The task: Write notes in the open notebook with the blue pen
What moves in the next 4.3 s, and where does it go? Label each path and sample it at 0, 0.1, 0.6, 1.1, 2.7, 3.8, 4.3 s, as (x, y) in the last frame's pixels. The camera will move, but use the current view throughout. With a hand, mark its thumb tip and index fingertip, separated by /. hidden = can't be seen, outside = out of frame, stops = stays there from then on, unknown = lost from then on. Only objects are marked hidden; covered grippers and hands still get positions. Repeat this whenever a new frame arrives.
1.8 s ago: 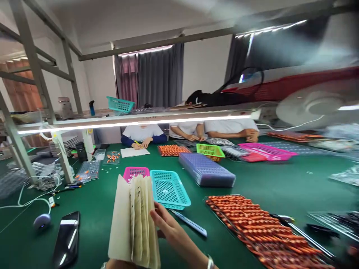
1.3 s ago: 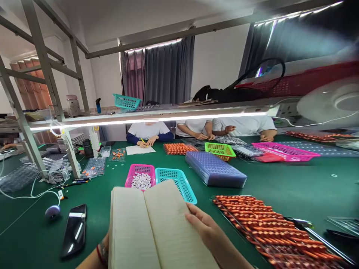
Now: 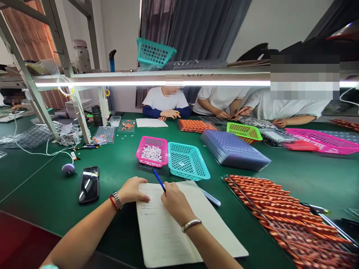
blue ballpoint pen: (160, 181) (158, 181) (180, 213) (187, 231) (192, 225) (182, 204) (184, 206)
left hand: (150, 200)/(148, 183) (152, 204)/(151, 186) (161, 217)/(155, 192) (162, 223)/(158, 195) (155, 212)/(156, 190) unknown
right hand: (160, 191)/(161, 191) (159, 191)/(160, 193) (158, 211)/(164, 217) (164, 219)/(178, 234) (170, 216)/(181, 230) (163, 196)/(171, 210) (165, 196)/(169, 208)

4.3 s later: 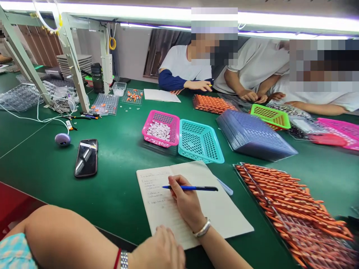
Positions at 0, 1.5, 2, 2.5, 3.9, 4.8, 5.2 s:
blue ballpoint pen: (190, 188) hidden hidden (189, 195) (184, 217) (186, 215) (188, 206)

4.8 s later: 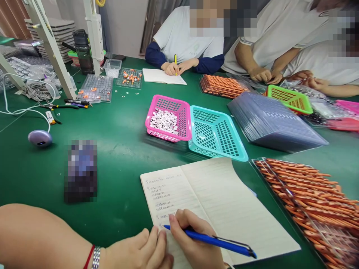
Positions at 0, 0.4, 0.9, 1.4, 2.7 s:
blue ballpoint pen: (210, 240) (212, 227) (206, 242) (209, 242) (213, 233)
left hand: (166, 266)/(170, 253) (162, 258)/(173, 255) stops
right hand: (169, 215)/(185, 239) (173, 219)/(180, 224) (173, 220)/(188, 244) (171, 221)/(186, 242) (176, 215)/(183, 224)

